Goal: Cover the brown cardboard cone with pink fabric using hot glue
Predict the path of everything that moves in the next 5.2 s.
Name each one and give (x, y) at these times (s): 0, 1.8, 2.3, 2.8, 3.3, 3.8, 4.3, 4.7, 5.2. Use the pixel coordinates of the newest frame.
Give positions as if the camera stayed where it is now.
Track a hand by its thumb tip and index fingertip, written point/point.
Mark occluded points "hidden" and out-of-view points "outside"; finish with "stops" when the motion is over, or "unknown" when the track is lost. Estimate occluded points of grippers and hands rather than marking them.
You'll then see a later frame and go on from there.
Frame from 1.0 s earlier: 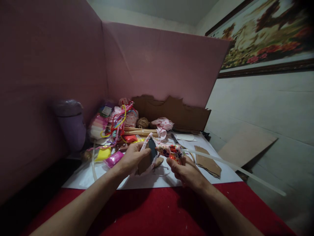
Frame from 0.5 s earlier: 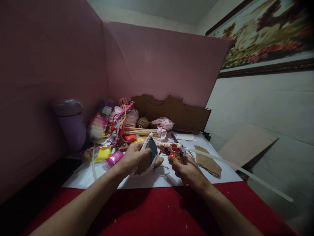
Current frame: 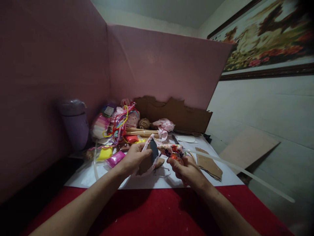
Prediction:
cardboard piece edged with pink fabric: (148, 156) (142, 167) (142, 167) (142, 167) (142, 166) (144, 164) (145, 155) (149, 157) (150, 160)
floral hot glue gun: (174, 151) (176, 151) (169, 151) (178, 149) (178, 148) (180, 148) (178, 149) (175, 151) (174, 152)
right hand: (168, 158)/(178, 171) (190, 150)/(178, 152) (177, 148)/(170, 149) (176, 150)/(170, 158) (177, 149)/(171, 157) (179, 148)/(172, 155) (175, 151)/(168, 159) (171, 154)/(166, 162) (170, 156)/(168, 166)

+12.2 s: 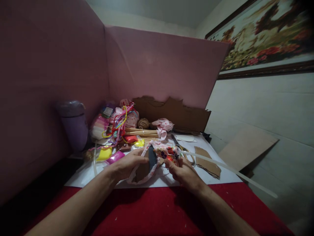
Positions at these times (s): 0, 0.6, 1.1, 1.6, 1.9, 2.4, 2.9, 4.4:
cardboard piece edged with pink fabric: (145, 166) (146, 167) (144, 162) (143, 159) (143, 160) (146, 159) stops
floral hot glue gun: (170, 154) (171, 153) (180, 148) (211, 159) (205, 161) (210, 167) stops
left hand: (151, 162)/(156, 157) (151, 163)/(156, 157) (149, 159)/(154, 154) (148, 155)/(150, 150) (149, 155)/(150, 150) (147, 154)/(153, 144) (146, 151)/(151, 141) (149, 151)/(153, 137)
right hand: (164, 159)/(169, 171) (165, 158)/(171, 171) (177, 147)/(171, 156) (211, 161)/(213, 161) (208, 165)/(209, 159) (162, 147)/(160, 152) (153, 151)/(154, 158) (161, 146)/(155, 162)

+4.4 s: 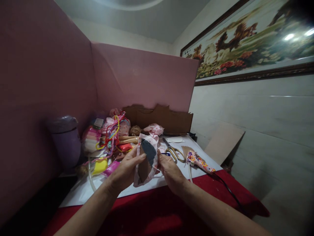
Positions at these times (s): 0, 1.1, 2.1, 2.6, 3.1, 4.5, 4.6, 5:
cardboard piece edged with pink fabric: (146, 161) (143, 160) (147, 162) (148, 162) (147, 163) (148, 168) (148, 170) (149, 173)
left hand: (147, 155)/(149, 142) (145, 150)/(146, 146) (149, 156)/(150, 150) (150, 155)/(151, 151) (152, 155)/(152, 152) (148, 153)/(150, 157) (150, 156)/(151, 159) (155, 160)/(155, 162)
right hand: (157, 149)/(153, 164) (150, 148)/(151, 161) (149, 149)/(146, 152) (156, 146)/(150, 153) (156, 148)/(157, 160) (158, 146)/(154, 156) (154, 150)/(153, 157) (153, 158)/(151, 158)

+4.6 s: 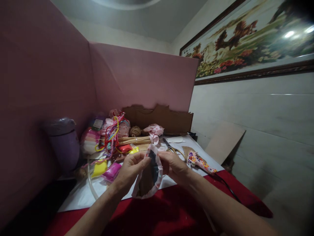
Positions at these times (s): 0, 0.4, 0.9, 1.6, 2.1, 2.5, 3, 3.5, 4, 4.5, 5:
cardboard piece edged with pink fabric: (148, 172) (150, 176) (148, 177) (148, 176) (148, 178) (150, 179) (150, 180) (148, 187) (148, 186) (151, 181) (151, 181)
left hand: (150, 158)/(152, 161) (156, 162)/(155, 164) (154, 161)/(153, 165) (154, 159)/(153, 163) (156, 161)/(159, 160) (158, 163)/(162, 164) (158, 164)/(161, 165) (157, 165)/(158, 167) (157, 165)/(159, 165) (160, 164)/(163, 165) (158, 164)/(158, 165)
right hand: (154, 152)/(153, 159) (153, 160)/(151, 160) (156, 154)/(158, 165) (157, 154)/(158, 165) (161, 147)/(158, 160) (157, 155)/(158, 160) (157, 157)/(159, 161) (159, 160)/(155, 160) (156, 164)/(150, 159) (158, 150)/(158, 160) (160, 149)/(157, 159)

